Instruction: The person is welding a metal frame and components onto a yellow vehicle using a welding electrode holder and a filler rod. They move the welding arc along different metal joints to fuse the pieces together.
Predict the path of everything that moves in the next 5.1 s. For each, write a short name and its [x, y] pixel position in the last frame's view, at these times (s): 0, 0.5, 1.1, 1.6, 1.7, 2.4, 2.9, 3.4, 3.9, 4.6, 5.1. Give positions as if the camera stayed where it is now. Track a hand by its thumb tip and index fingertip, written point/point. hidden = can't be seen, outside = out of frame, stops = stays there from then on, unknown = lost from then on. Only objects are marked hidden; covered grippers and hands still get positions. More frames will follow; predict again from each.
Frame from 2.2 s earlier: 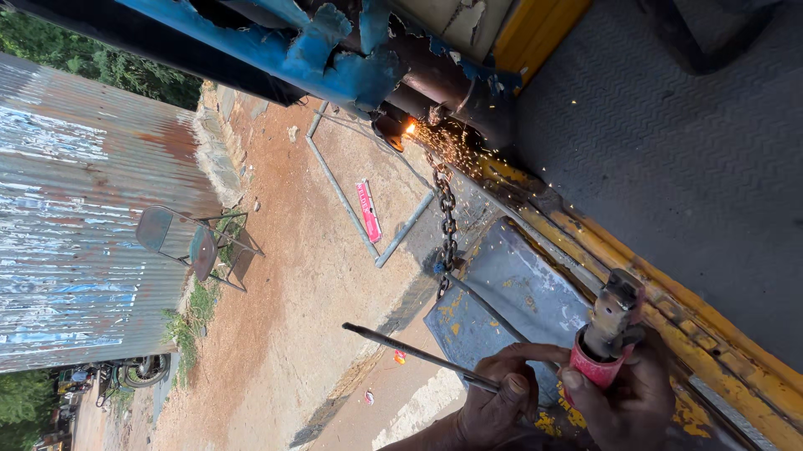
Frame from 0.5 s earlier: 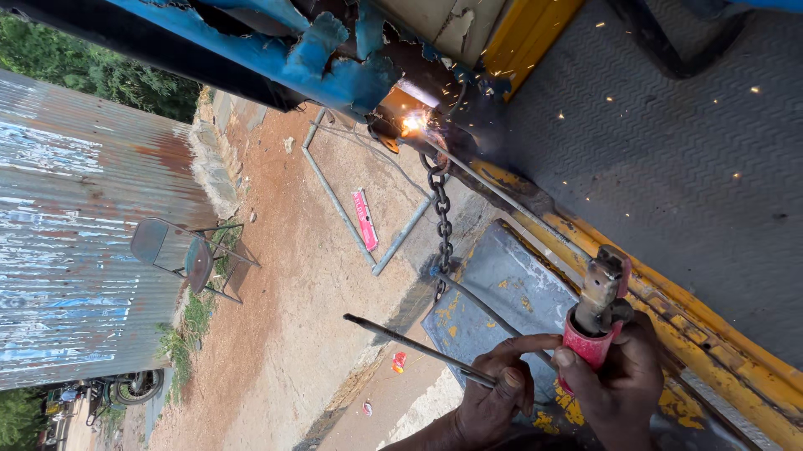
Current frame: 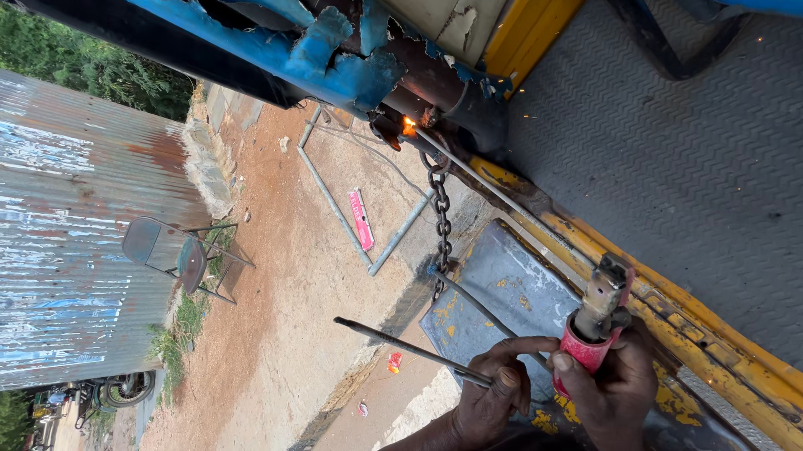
red welding electrode holder: [591, 328] [590, 327] [599, 343] [585, 339] [586, 338] [603, 361] [549, 390] [529, 392] [533, 387] [536, 387] [522, 375]
bunch of thin grey filler rods: [418, 351] [415, 349] [418, 353] [415, 349] [416, 349] [412, 328] [384, 306] [375, 300] [379, 303] [384, 304] [376, 300]
left hand: [506, 368]/[549, 344] [504, 367]/[548, 345] [505, 368]/[546, 361] [501, 370]/[528, 386] [502, 370]/[534, 373] [503, 377]/[535, 373] [447, 396]/[496, 385] [424, 398]/[476, 384] [417, 402]/[479, 379] [424, 397]/[480, 376] [415, 399]/[467, 379]
right hand: [562, 357]/[581, 337] [561, 357]/[579, 337] [565, 370]/[591, 344] [555, 366]/[582, 338] [557, 366]/[584, 337] [561, 377]/[592, 360] [494, 399]/[543, 389] [478, 391]/[532, 386] [493, 388]/[531, 382] [495, 390]/[527, 387] [481, 379]/[511, 379]

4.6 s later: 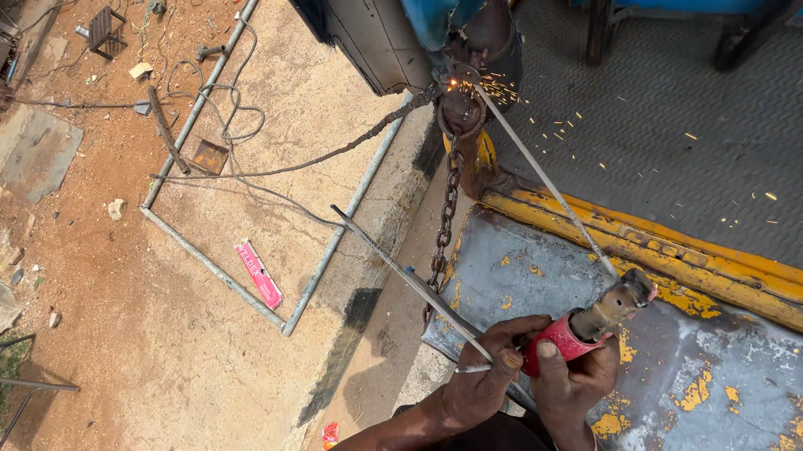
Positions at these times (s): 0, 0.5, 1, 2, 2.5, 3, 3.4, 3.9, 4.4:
bunch of thin grey filler rods: [427, 293] [422, 286] [422, 286] [420, 276] [432, 288] [431, 284] [430, 291] [435, 280] [435, 281]
left hand: [512, 358]/[539, 331] [514, 357]/[531, 337] [510, 356]/[530, 354] [518, 362]/[538, 341] [520, 366]/[542, 339] [515, 361]/[538, 351] [513, 359]/[538, 325] [514, 353]/[546, 319] [516, 354]/[547, 321]
right hand: [549, 345]/[570, 334] [539, 335]/[561, 327] [540, 338]/[564, 326] [546, 343]/[575, 333] [550, 340]/[580, 325] [546, 337]/[574, 324] [544, 339]/[577, 324] [536, 329]/[558, 322] [538, 331]/[561, 326]

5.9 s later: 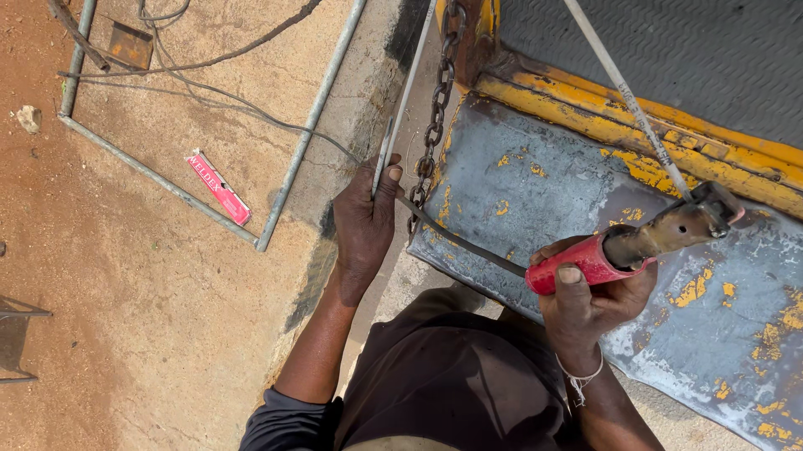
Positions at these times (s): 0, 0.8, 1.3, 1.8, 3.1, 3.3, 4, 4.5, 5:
red welding electrode holder: [617, 251] [605, 225] [594, 225] [588, 219] [582, 216] [582, 216] [590, 231] [578, 219] [571, 214]
bunch of thin grey filler rods: [401, 113] [399, 104] [397, 97] [394, 93] [393, 94] [390, 104] [362, 122] [368, 146] [374, 151]
left hand: [397, 170]/[395, 155] [395, 164]/[396, 155] [390, 174]/[390, 164] [388, 173]/[390, 162] [388, 171]/[390, 161] [388, 171]/[388, 159] [364, 182]/[366, 182] [374, 212]/[378, 210] [377, 210]/[379, 209]
right hand: [571, 268]/[607, 245] [561, 249]/[596, 226] [556, 246]/[587, 225] [552, 245]/[580, 224] [546, 241]/[575, 221] [546, 242]/[574, 221] [555, 248]/[578, 231] [540, 241]/[565, 224] [530, 237]/[553, 226]

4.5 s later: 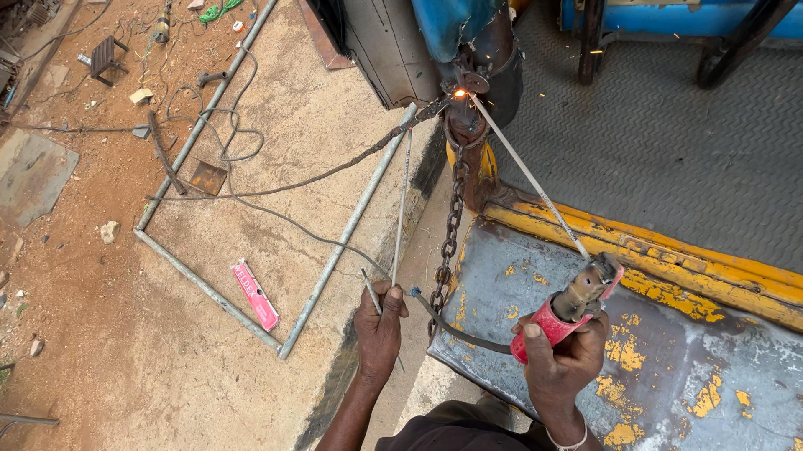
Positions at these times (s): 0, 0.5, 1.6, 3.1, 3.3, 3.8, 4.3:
red welding electrode holder: [566, 309] [561, 305] [558, 303] [577, 403] [587, 396] outside outside
bunch of thin grey filler rods: [399, 238] [403, 243] [379, 246] [218, 280] [226, 270] [223, 255] [300, 196]
left hand: [397, 292]/[401, 292] [400, 290]/[401, 290] [381, 291]/[384, 291] [254, 272]/[277, 291] [257, 265]/[279, 281] [248, 254]/[265, 277] [315, 212]/[326, 229]
right hand: [534, 325]/[556, 314] [527, 323]/[547, 316] [524, 319]/[547, 312] [534, 421]/[570, 393] [543, 414]/[569, 387] outside outside

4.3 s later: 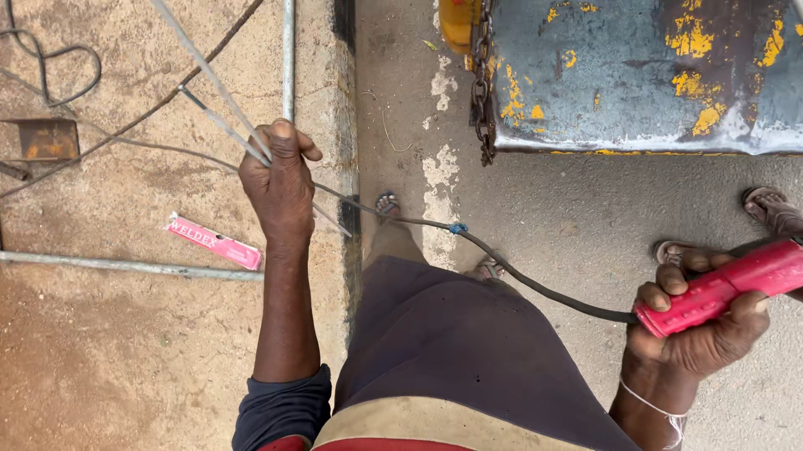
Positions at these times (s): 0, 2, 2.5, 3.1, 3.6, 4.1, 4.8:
red welding electrode holder: [747, 281] [379, 195] [376, 172] [377, 161] [395, 210] [386, 173] [383, 170]
bunch of thin grey filler rods: [238, 119] hidden hidden outside outside stops
right hand: [753, 305]/[712, 277] [381, 208]/[390, 187] [367, 185]/[372, 177] [364, 182]/[372, 176] [389, 221]/[402, 236] [369, 193]/[384, 188] [366, 191]/[381, 186]

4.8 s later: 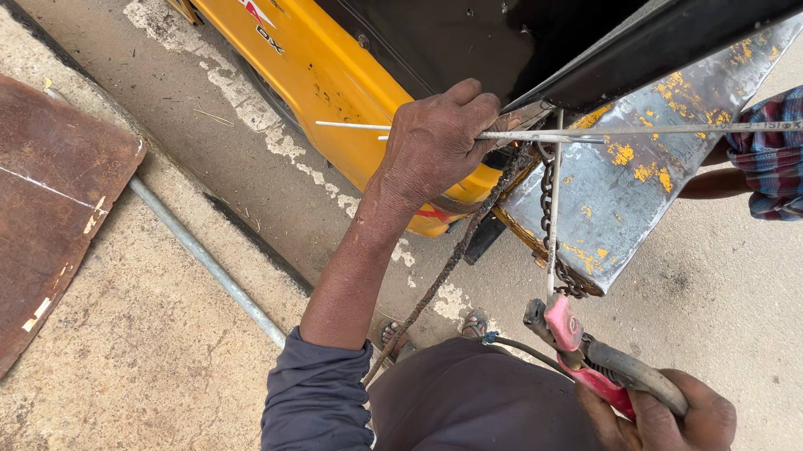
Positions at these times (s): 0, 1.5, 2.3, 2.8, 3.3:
red welding electrode holder: [595, 356] [603, 358] [607, 367] [604, 357] [601, 353]
right hand: [598, 388]/[634, 376] [601, 385]/[643, 377] [607, 388]/[651, 381] [601, 385]/[643, 377] [600, 382]/[639, 372]

